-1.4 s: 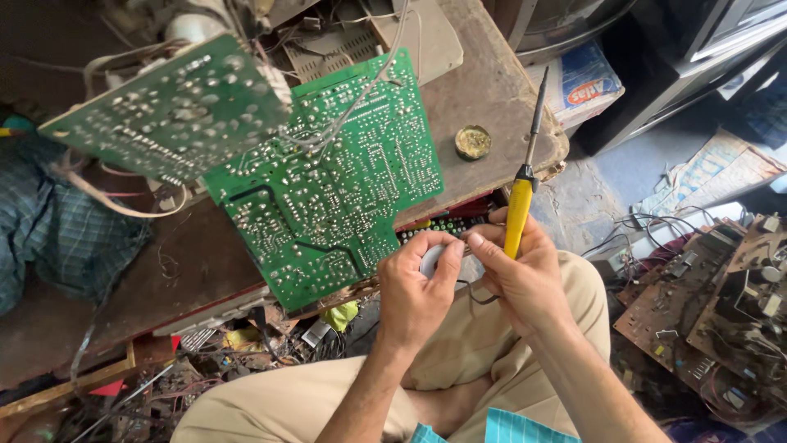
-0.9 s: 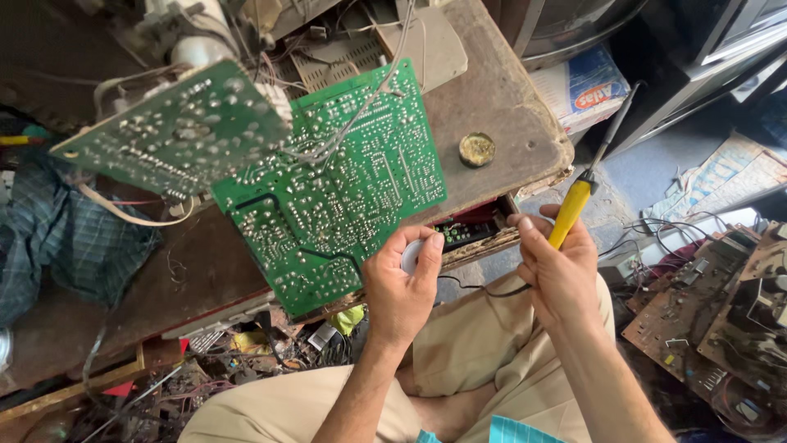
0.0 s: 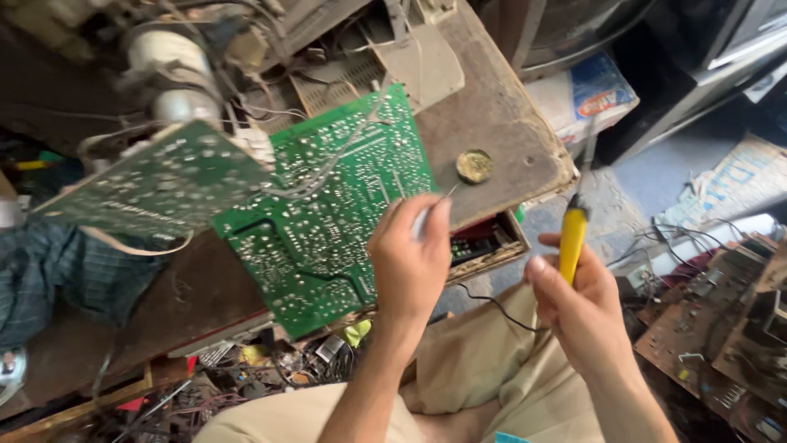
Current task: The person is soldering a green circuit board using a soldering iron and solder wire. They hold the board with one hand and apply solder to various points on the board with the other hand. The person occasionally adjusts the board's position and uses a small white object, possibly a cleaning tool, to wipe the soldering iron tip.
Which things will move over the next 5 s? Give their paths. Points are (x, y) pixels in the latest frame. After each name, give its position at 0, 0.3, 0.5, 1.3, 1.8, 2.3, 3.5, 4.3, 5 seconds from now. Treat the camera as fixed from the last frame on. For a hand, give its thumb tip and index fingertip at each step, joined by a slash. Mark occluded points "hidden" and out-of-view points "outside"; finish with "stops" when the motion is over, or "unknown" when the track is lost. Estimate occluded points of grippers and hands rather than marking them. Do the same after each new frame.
yellow-handled soldering iron: (577, 210) (499, 261) (511, 232) (477, 169) (478, 173) (539, 259) (503, 294) (490, 302) (472, 295)
small white solder wire spool: (422, 223) (393, 274) (382, 275) (276, 328) (296, 336) (382, 289) (355, 279) (384, 274) (397, 265)
large green circuit board: (332, 209) (332, 209) (332, 209) (320, 217) stops
left hand: (443, 205)/(438, 201) (390, 257)/(393, 250) (381, 263)/(377, 255) (265, 319)/(267, 323) (292, 328)/(283, 320) (401, 300)/(380, 275) (367, 280)/(351, 259) (383, 263)/(376, 261) (397, 258)/(387, 258)
right hand: (537, 266)/(541, 241) (510, 305)/(508, 283) (493, 276)/(503, 266) (440, 219)/(462, 212) (444, 220)/(466, 213) (502, 308)/(522, 298) (520, 340)/(524, 307) (515, 347)/(516, 307) (496, 335)/(497, 303)

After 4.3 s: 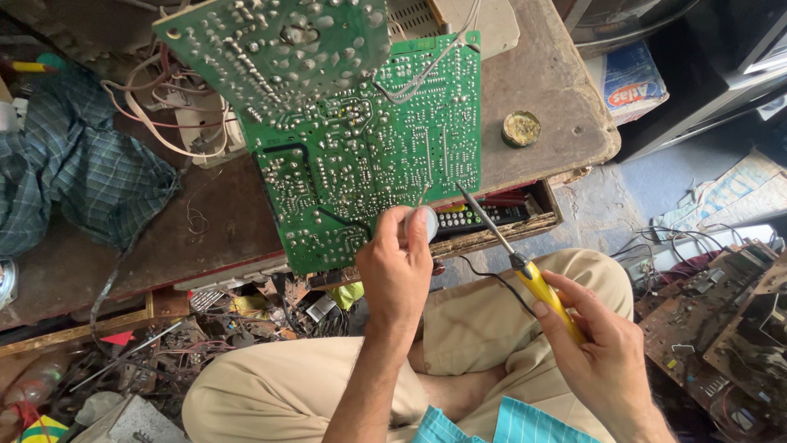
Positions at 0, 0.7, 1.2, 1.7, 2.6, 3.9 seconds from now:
yellow-handled soldering iron: (523, 266) (506, 257) (503, 254) stops
small white solder wire spool: (421, 224) (433, 219) (436, 217) stops
right hand: (543, 311)/(549, 273) (526, 297)/(531, 266) (522, 294)/(526, 263) (521, 291)/(522, 259) (520, 288)/(523, 257) (525, 283)/(530, 252)

